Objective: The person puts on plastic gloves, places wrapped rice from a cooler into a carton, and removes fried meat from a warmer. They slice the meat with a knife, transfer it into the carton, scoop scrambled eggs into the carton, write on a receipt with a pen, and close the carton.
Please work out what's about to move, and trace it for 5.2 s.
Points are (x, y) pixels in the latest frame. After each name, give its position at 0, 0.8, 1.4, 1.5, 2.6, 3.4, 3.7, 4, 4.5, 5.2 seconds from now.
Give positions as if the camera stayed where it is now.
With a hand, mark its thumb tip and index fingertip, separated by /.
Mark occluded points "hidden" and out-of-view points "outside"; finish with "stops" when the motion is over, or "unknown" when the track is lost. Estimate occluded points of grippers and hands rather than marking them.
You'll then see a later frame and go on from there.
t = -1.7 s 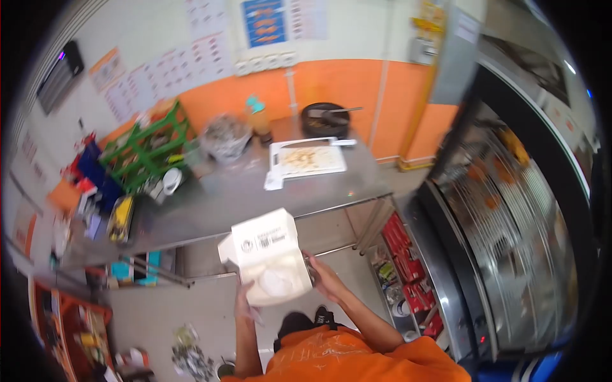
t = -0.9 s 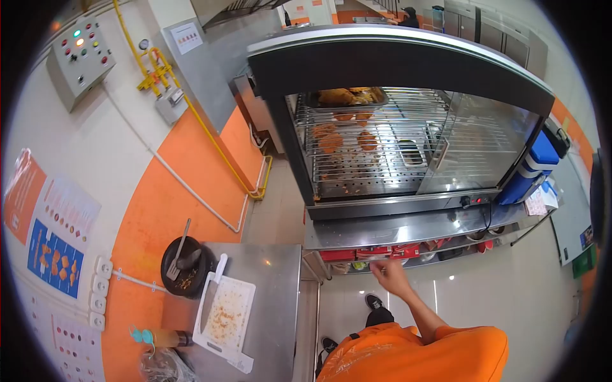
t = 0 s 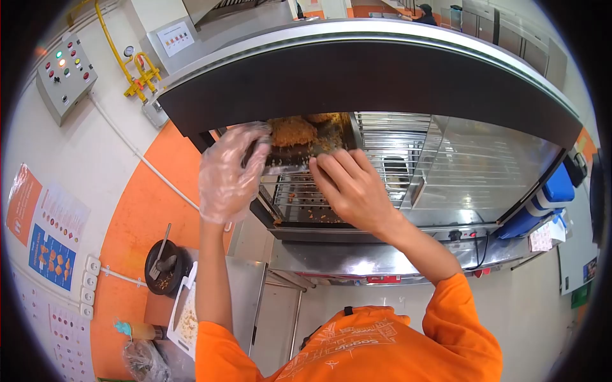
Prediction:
fried meat cutlet: (292, 131) (301, 139) (314, 141) (316, 145) (207, 321) (194, 318) stops
steel food tray: (306, 143) (311, 148) (316, 149) (317, 149) (288, 126) hidden hidden hidden hidden hidden
white-handled knife: (185, 296) (185, 296) (185, 296) (185, 296) (185, 296) (183, 300) (176, 319) (176, 324) (187, 321) (182, 320)
left hand: (267, 146)/(265, 132) (320, 161)/(300, 121) (329, 159)/(310, 120) (323, 161)/(309, 121) (211, 318)/(199, 327) (194, 328)/(182, 327) (149, 314)/(144, 314) (161, 299)/(162, 302) stops
right hand: (326, 182)/(323, 166) (333, 182)/(329, 167) (338, 183)/(331, 167) (337, 183)/(331, 167) (307, 170)/(304, 161) (202, 285)/(196, 281) (189, 320)/(194, 317) (189, 327)/(191, 321) (201, 325)/(205, 320) (197, 322)/(200, 317)

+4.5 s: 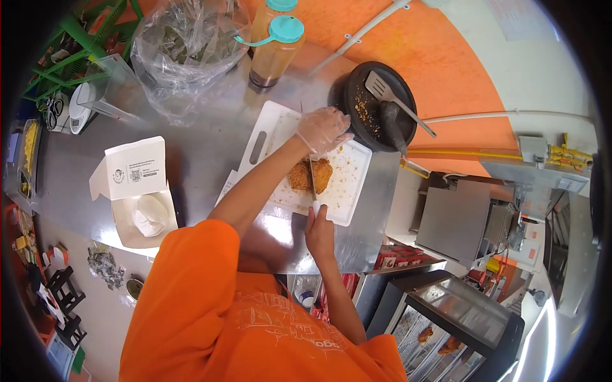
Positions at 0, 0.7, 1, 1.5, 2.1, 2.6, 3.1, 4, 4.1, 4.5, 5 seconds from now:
white-handled knife: (312, 174) (317, 173) (316, 168) (341, 169) (333, 168) (350, 167) (355, 170) (308, 170) (310, 169) (299, 169) (296, 175)
left hand: (348, 137)/(342, 125) (355, 135)/(348, 126) (357, 132)/(351, 121) (381, 137)/(375, 126) (370, 141)/(372, 124) (387, 140)/(388, 122) (381, 142)/(385, 122) (345, 136)/(349, 115) (347, 134)/(350, 113) (339, 134)/(343, 112) (337, 133)/(340, 112)
right hand: (310, 209)/(318, 212) (318, 209)/(326, 212) (318, 207)/(325, 209) (339, 205)/(344, 207) (326, 204)/(332, 206) (342, 203)/(348, 206) (344, 202)/(350, 205) (303, 202)/(310, 204) (307, 202)/(314, 204) (293, 205)/(300, 210) (288, 203)/(295, 207)

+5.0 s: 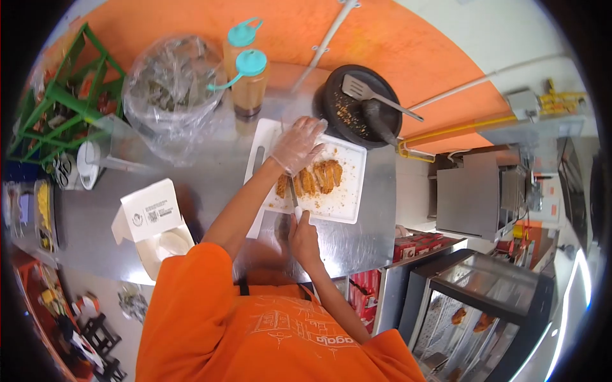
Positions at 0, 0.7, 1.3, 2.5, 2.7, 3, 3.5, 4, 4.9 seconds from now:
fried meat cutlet: (312, 179) (322, 177) (322, 179) (330, 178) (330, 178) (322, 171) (276, 211) (185, 243) (186, 239)
white-handled knife: (293, 189) (374, 204) (383, 192) (379, 201) (384, 207) (397, 219) (403, 205) (374, 197) (346, 190)
left hand: (323, 143)/(321, 123) (317, 195)/(313, 173) (306, 199)/(301, 185) (220, 242)/(202, 235) (328, 200)/(303, 178) (338, 176)/(326, 157) (290, 220)/(283, 204) (196, 247)/(178, 234) (192, 243)/(182, 236)
right hand: (293, 216)/(302, 218) (373, 240)/(370, 243) (383, 233)/(378, 236) (376, 247)/(373, 249) (380, 252)/(376, 253) (390, 258)/(383, 256) (397, 247)/(391, 247) (373, 247)/(368, 248) (351, 233)/(353, 232)

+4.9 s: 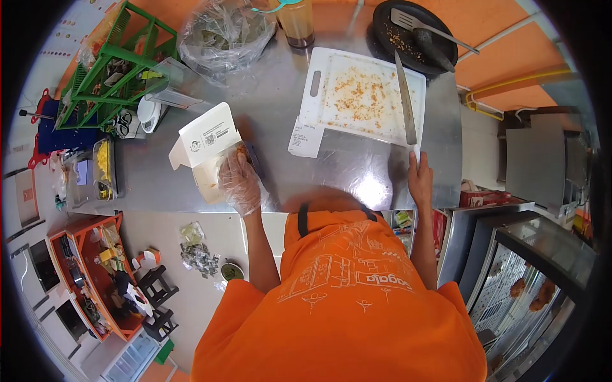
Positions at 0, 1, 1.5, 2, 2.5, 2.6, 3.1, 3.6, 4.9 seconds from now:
white-handled knife: (407, 113) (395, 120) (396, 126) stops
foil sauce sachet: hidden hidden hidden hidden (71, 96) (68, 96) (41, 107) (178, 172) (208, 168)
left hand: (246, 157)/(237, 151) (230, 190)/(213, 185) (181, 201)/(171, 203) (135, 182)/(122, 182) (132, 183)/(123, 182) (132, 183)/(123, 182) (134, 181)/(125, 180) (155, 183)/(146, 172) (230, 194)/(218, 164)
right hand: (413, 153)/(416, 156) (406, 168)/(414, 162) (290, 163)/(292, 162) (51, 145)/(49, 141) (64, 105)/(65, 102) (62, 106)/(63, 101) (34, 116)/(37, 110) (156, 172)/(158, 168) (202, 165)/(196, 160)

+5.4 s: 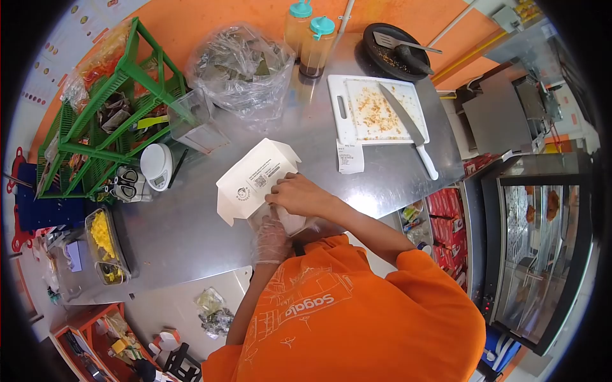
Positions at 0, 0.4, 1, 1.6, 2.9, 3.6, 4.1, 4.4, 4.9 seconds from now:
white paper carton: (268, 191) (271, 190) (270, 190) (272, 191) (218, 215) (149, 236) (136, 241) stops
paper-wrapped rice ball: (290, 219) (286, 215) (281, 216) (281, 213) (230, 239) (165, 257) (159, 257) stops
fried meat cutlet: (303, 196) (303, 196) (303, 196) (303, 196) (246, 219) (174, 245) stops
paper receipt: (350, 157) (350, 157) (350, 157) (350, 157) (325, 159) (242, 198) stops
foil sauce sachet: (274, 207) (278, 195) (278, 195) (278, 195) hidden hidden hidden hidden hidden
small green sauce packet: hidden hidden hidden (260, 132) (221, 222) (155, 243) stops
small metal scoop: (106, 270) (106, 270) (106, 270) (106, 270) (106, 270) (106, 270) (104, 269) (103, 264) (99, 245)
left hand: (286, 232)/(270, 205) (284, 235)/(267, 210) (285, 241)/(261, 210) (293, 237)/(256, 209) (242, 257)/(207, 236) (173, 271)/(156, 259) (95, 274)/(88, 265) (97, 257)/(94, 248) (94, 260)/(88, 254)
right hand: (284, 202)/(274, 200) (269, 132)/(262, 127) (258, 76)/(255, 75) (278, 127)/(270, 123) (316, 180)/(319, 167) (119, 256)/(117, 253) (114, 266)/(112, 262) (115, 272)/(113, 267) (112, 264)/(113, 260)

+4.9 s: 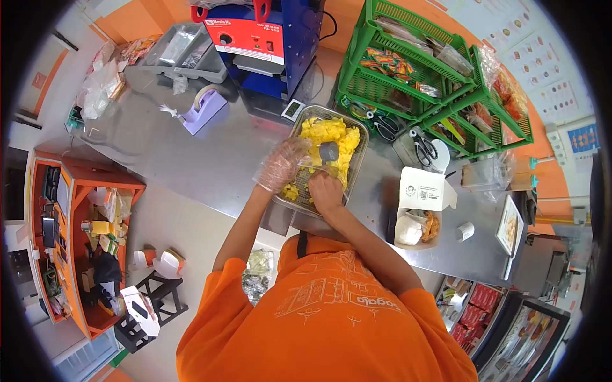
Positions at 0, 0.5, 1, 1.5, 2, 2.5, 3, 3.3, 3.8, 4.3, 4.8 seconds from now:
small metal scoop: (328, 153) (304, 187) (298, 180) (279, 193) (282, 185) (277, 191) (299, 181) (303, 180) (289, 188) (313, 158) (286, 184)
left hand: (303, 159)/(309, 147) (302, 157)/(297, 143) (278, 196)/(272, 190) (277, 198)/(277, 193) (280, 198)/(276, 192) (283, 199)/(275, 187) (285, 191)/(277, 176) (275, 190)/(271, 182) stops
right hand: (316, 184)/(319, 180) (313, 199)/(311, 190) (325, 194)/(321, 185) (299, 206)/(300, 205) (309, 201)/(304, 189) (305, 193)/(304, 193) (318, 193)/(316, 188) (316, 192)/(308, 180) (308, 189)/(301, 192) (310, 183)/(311, 174) (319, 198)/(306, 189)

